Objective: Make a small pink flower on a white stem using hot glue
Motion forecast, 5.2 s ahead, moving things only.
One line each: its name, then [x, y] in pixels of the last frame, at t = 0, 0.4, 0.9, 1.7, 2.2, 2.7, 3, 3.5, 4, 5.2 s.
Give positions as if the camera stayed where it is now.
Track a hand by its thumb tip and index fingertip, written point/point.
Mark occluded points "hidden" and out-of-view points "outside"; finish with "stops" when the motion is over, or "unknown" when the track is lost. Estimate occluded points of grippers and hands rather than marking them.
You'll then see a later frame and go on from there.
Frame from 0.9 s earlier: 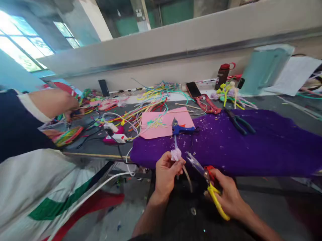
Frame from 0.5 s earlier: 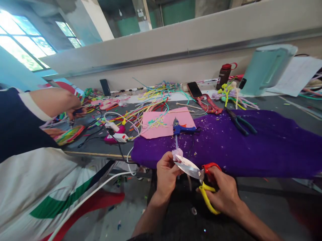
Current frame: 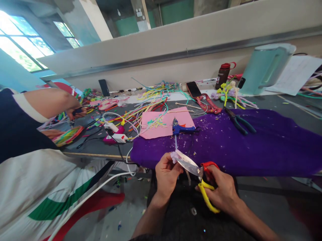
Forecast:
left hand: [182, 162]/[178, 160] [183, 162]/[179, 161] [185, 166]/[178, 162] [183, 165]/[180, 165] [184, 164]/[181, 164] [186, 163]/[182, 162] [184, 162]/[181, 161] [188, 165]/[184, 164] stops
right hand: [200, 185]/[204, 174] [200, 187]/[203, 175] [201, 187]/[206, 177] [201, 188]/[205, 180] [201, 188]/[204, 180] [201, 188]/[205, 178] [204, 189]/[207, 180] [205, 192]/[206, 183] [205, 193]/[203, 184] [204, 192]/[204, 181]

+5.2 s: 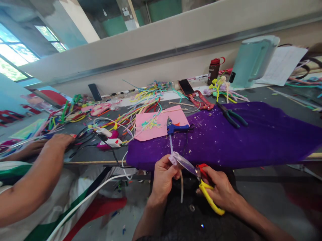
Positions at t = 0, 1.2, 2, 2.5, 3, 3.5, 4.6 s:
small pink flower on white stem: [174, 159] [173, 162] [172, 160] [173, 160] [173, 160] [173, 161] [169, 168]
left hand: [181, 163]/[178, 165] [180, 167]/[177, 167] [178, 164]/[177, 165] [179, 164]/[177, 164] [176, 166]/[174, 164] [177, 165]/[175, 163] [174, 169]/[171, 167]

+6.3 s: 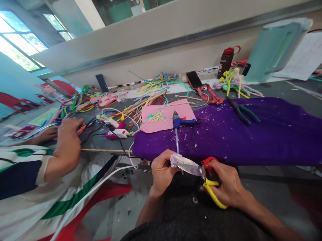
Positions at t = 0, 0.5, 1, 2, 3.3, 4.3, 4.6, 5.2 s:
small pink flower on white stem: [175, 161] [177, 162] [158, 173] [157, 169] [159, 166] [159, 158] [162, 158] [164, 164]
red and yellow handled scissors: [204, 174] [205, 173] [203, 179] [195, 173] [193, 171] [210, 161] [207, 162] [199, 165]
left hand: [183, 164]/[179, 161] [183, 167]/[180, 164] [169, 178]/[167, 174] [165, 173]/[164, 173] [165, 171]/[162, 168] [164, 162]/[166, 159] [165, 162]/[168, 158] [167, 168]/[172, 169]
right hand: [203, 185]/[207, 171] [204, 184]/[207, 170] [204, 189]/[206, 172] [195, 186]/[197, 166] [192, 185]/[199, 174] [208, 173]/[208, 163] [207, 174]/[208, 166] [202, 176]/[204, 165]

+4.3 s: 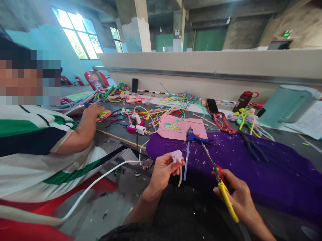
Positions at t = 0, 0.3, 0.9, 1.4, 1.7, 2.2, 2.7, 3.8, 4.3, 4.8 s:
small pink flower on white stem: [178, 157] [180, 158] [181, 163] [179, 164] [180, 163] [179, 165] [179, 164] [179, 162] [177, 163] [175, 153]
red and yellow handled scissors: [218, 177] [215, 178] [207, 178] [206, 179] [206, 179] [203, 179] [202, 179] [214, 175] [206, 175] [239, 147]
left hand: [182, 162]/[182, 160] [182, 162]/[183, 160] [184, 167]/[186, 170] [183, 169]/[184, 174] [183, 169]/[184, 174] [181, 168]/[182, 169] [182, 167]/[183, 171] [179, 166]/[184, 167] [179, 165]/[181, 169] [178, 158]/[177, 158]
right hand: [214, 186]/[216, 178] [212, 188]/[215, 182] [208, 189]/[212, 179] [205, 192]/[211, 185] [206, 189]/[212, 186] [202, 189]/[207, 177] [200, 190]/[206, 181] [210, 186]/[212, 179] [206, 189]/[209, 176] [239, 153]/[246, 153]

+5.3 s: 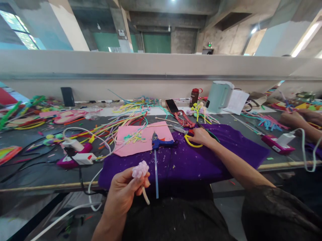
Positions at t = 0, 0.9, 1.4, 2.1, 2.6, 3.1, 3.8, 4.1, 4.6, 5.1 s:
small pink flower on white stem: [140, 171] [152, 170] [148, 173] [141, 179] [153, 176] [148, 175] [158, 180] [148, 179] [145, 190] [146, 194]
green-handled needle-nose pliers: [204, 131] [207, 131] [211, 133] [191, 172] [167, 176] [162, 184] [166, 187] [179, 180] [195, 191] [192, 198]
left hand: [146, 176]/[146, 175] [156, 175]/[157, 173] [150, 177]/[155, 177] [143, 188]/[153, 190] [155, 183]/[160, 180] [150, 181]/[156, 181] [158, 188]/[165, 187] [150, 186]/[157, 183] [144, 195]/[148, 196] [145, 198]/[150, 194]
right hand: [188, 138]/[194, 137] [204, 136]/[208, 131] [212, 133]/[216, 129] [186, 173]/[189, 178] [169, 179]/[168, 183] [168, 189]/[166, 179] [168, 208]/[167, 204] [180, 201]/[180, 195] [203, 210]/[197, 203] [201, 215]/[195, 210]

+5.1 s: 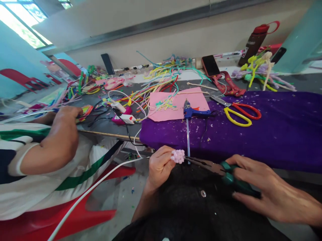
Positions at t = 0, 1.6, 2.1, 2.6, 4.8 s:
small pink flower on white stem: [178, 157] [181, 161] [182, 162] [180, 157] [177, 152]
green-handled needle-nose pliers: [226, 173] [226, 181] [228, 181] [228, 182] [232, 183]
left hand: [177, 160]/[182, 158] [180, 164]/[185, 161] [182, 164]/[187, 162] [177, 159]/[181, 157] [176, 155]/[180, 153]
right hand: [238, 192]/[231, 185] [242, 201]/[243, 200] [244, 204]/[244, 201] [243, 204]/[238, 200] [252, 213]/[252, 211]

